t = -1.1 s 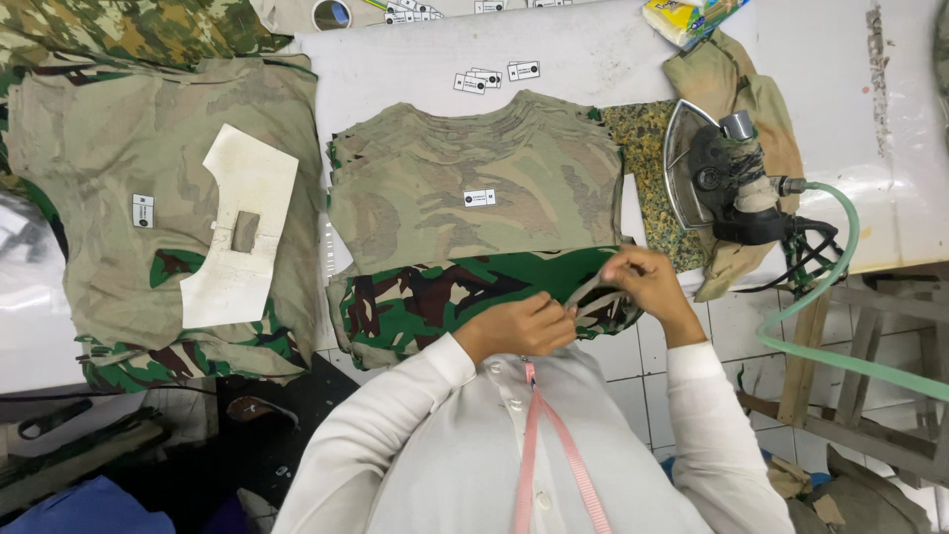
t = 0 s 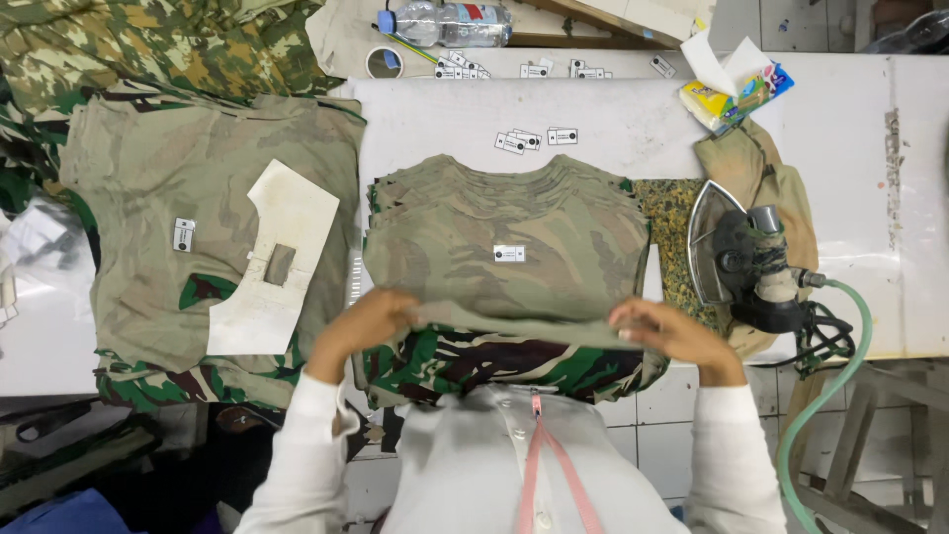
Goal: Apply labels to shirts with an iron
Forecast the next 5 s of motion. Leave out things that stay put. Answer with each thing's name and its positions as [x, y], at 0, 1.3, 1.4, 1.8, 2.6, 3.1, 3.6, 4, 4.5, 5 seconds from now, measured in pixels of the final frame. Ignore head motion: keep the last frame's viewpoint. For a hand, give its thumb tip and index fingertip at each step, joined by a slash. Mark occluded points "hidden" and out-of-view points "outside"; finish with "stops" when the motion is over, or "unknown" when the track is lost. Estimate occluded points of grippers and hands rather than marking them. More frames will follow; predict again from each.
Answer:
camouflage shirt, inside out: [512, 329] [509, 283] [503, 285] [501, 288] [526, 284] [515, 299] stops
white neckline template with cutout: [274, 260] [274, 260] [274, 260] [272, 269] [459, 232] [504, 255] [509, 250] stops
left hand: [410, 320]/[421, 325] [432, 229]/[430, 202] [410, 227]/[403, 196] [244, 325]/[214, 353] [400, 232]/[378, 213] [469, 256]/[458, 224] [481, 269]/[470, 232] [485, 273]/[476, 235] [479, 272]/[474, 237] [476, 268]/[473, 236]
right hand: [625, 336]/[608, 322] [572, 227]/[574, 198] [571, 225]/[578, 195] [559, 239]/[561, 208] [577, 201]/[580, 194] [555, 256]/[559, 228] [561, 242]/[563, 221] stops

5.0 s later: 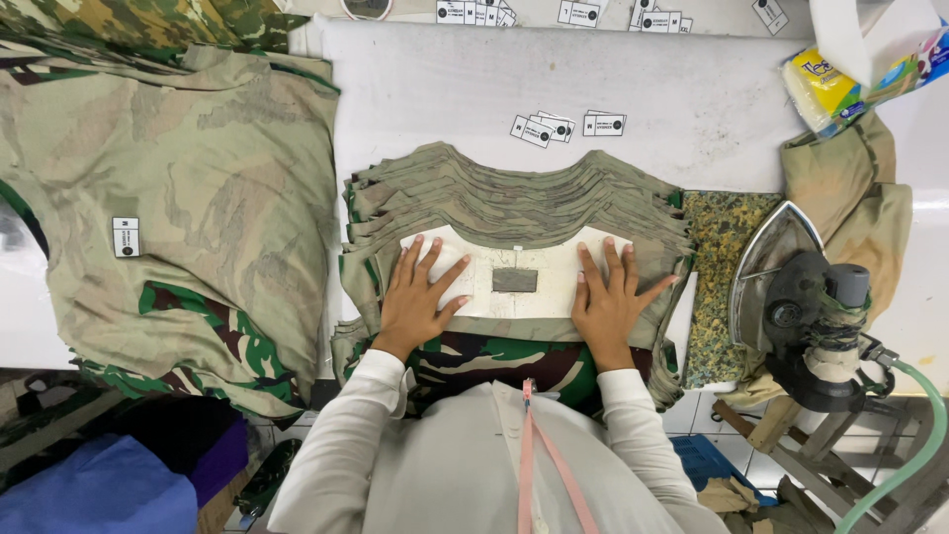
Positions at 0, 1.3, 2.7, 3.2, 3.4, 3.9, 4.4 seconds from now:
white neckline template with cutout: [515, 277] [510, 279] [505, 263] [509, 260] stops
left hand: [471, 299]/[470, 260] [469, 298]/[468, 255] [462, 285]/[465, 248] stops

